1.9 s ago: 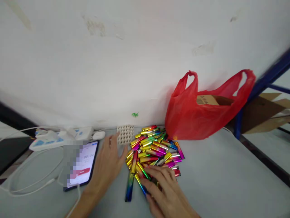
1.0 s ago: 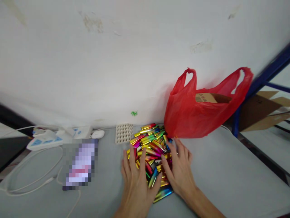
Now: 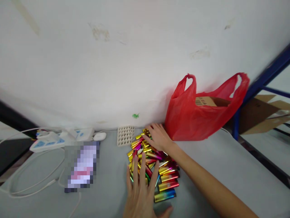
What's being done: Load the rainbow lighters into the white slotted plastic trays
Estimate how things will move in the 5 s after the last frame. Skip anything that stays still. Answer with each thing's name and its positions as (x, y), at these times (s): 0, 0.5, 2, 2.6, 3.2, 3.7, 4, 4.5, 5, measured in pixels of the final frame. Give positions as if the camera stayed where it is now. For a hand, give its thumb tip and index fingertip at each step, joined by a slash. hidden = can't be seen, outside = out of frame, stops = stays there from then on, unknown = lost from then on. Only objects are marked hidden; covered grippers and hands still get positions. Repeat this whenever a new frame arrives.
red plastic bag with cardboard box: (202, 116) (202, 116) (202, 116) (202, 116) (202, 116) (202, 116) (202, 116) (202, 115) (214, 113)
white slotted plastic tray: (126, 136) (126, 136) (126, 135) (124, 135) (123, 141) stops
left hand: (166, 202)/(160, 164) (138, 157)/(130, 140) (128, 135)/(122, 129) (126, 136)/(120, 126) (126, 144)/(122, 134) stops
right hand: (143, 135)/(146, 130) (141, 140)/(146, 134) (142, 130)/(148, 129) (148, 130)/(147, 130) (150, 129)/(146, 131) (142, 135)/(137, 134) (144, 133)/(139, 132) (165, 132)/(162, 133) (179, 131)/(177, 133)

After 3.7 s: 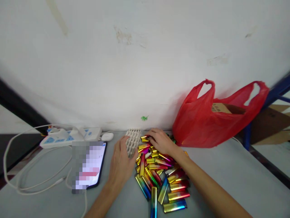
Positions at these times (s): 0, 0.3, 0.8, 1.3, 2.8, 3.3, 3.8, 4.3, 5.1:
pile of rainbow lighters: (162, 171) (162, 171) (162, 171) (162, 171) (162, 171) (162, 171) (162, 171) (162, 169) (168, 169)
red plastic bag with cardboard box: (215, 122) (215, 122) (215, 122) (227, 120) (245, 122) (243, 122) (250, 123) stops
white slotted plastic tray: (132, 143) (132, 143) (132, 143) (132, 143) (130, 143) (129, 143) (127, 143) (122, 147) (123, 151)
left hand: (135, 147)/(131, 136) (135, 148)/(132, 137) (135, 147)/(130, 137) (135, 147)/(130, 137) (134, 148)/(130, 137) (132, 148)/(128, 137) (130, 147)/(126, 137) (126, 148)/(121, 138) (167, 178)/(161, 156)
right hand: (150, 138)/(145, 137) (152, 136)/(147, 135) (173, 137)/(170, 138) (187, 137)/(185, 138) (214, 138)/(204, 134) (217, 136)/(206, 135) (180, 134)/(176, 131) (145, 150)/(145, 136) (149, 146)/(152, 136)

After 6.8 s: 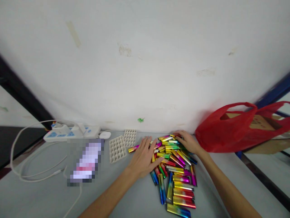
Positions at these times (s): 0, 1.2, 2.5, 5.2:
pile of rainbow lighters: (172, 168) (171, 168) (170, 168) (171, 160)
white slotted plastic tray: (118, 149) (118, 149) (115, 147) (133, 179)
left hand: (163, 158)/(158, 141) (150, 160)/(149, 146) (120, 147)/(113, 133) (133, 191)/(134, 165)
right hand: (176, 137)/(172, 135) (187, 139)/(184, 137) (167, 138)/(163, 138) unknown

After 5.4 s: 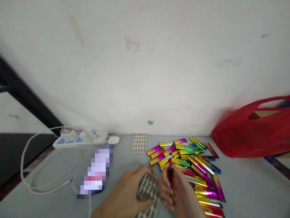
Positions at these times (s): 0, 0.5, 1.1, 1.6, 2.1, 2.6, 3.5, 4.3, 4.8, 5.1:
white slotted plastic tray: (147, 196) (148, 198) (149, 200) (149, 199) (149, 199) (153, 196) (154, 198) (155, 195) stops
red and gold lighter: (171, 178) (170, 178) (169, 185) (168, 188) (168, 187) (171, 178) (165, 184) (157, 174) (149, 179) (150, 175)
left hand: (150, 203)/(154, 180) (151, 199)/(154, 184) (150, 196)/(153, 183) (151, 195)/(153, 183) (152, 195)/(153, 184) (151, 189)/(150, 173) (152, 189)/(150, 175) (157, 182)/(157, 172) (151, 180)/(154, 179) (153, 178)/(154, 179)
right hand: (172, 163)/(168, 186) (170, 163)/(174, 189) (169, 171)/(170, 196) (165, 175)/(168, 200) (167, 173)/(170, 202) (174, 165)/(176, 192) (167, 169)/(159, 181) (157, 177)/(155, 172) (154, 185)/(151, 175) (157, 181)/(154, 171)

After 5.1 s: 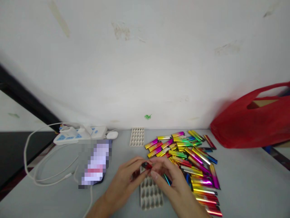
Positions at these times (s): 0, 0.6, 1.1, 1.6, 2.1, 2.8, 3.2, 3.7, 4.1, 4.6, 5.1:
red and gold lighter: (146, 167) (139, 162) (139, 162) (138, 162) (140, 165) stops
blue and gold lighter: hidden hidden hidden hidden hidden (164, 176) (164, 165) (167, 161) (169, 168) (171, 169) (169, 171)
left hand: (149, 170)/(151, 171) (141, 162)/(140, 160) (140, 163)/(140, 158) (141, 163)/(138, 162) (145, 168)/(142, 166) (144, 170)/(144, 166) stops
right hand: (152, 173)/(150, 163) (161, 166)/(154, 160) (150, 177)/(149, 185) (150, 179)/(151, 188) (160, 168)/(158, 173) (165, 175)/(166, 175) (163, 161)/(165, 164) (168, 162)/(165, 156) (167, 164)/(169, 177) (168, 156)/(173, 179) (167, 157)/(172, 182)

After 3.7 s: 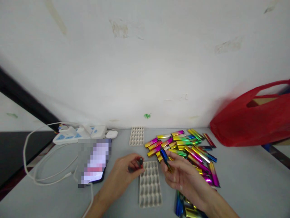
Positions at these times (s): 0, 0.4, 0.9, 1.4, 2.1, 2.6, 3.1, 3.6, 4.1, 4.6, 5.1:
blue and gold lighter: (166, 160) (169, 167) (171, 167) (169, 170) (169, 173) (169, 171) (168, 172) (167, 171) (160, 176) (153, 165) (150, 163)
right hand: (167, 161)/(165, 154) (166, 163)/(169, 175) (168, 155)/(173, 178) (166, 156)/(172, 181) (166, 161)/(171, 185) (167, 158)/(172, 183) (165, 161)/(171, 183) (165, 158)/(170, 182) (156, 168)/(152, 178) (151, 168)/(150, 162) (148, 168)/(146, 163)

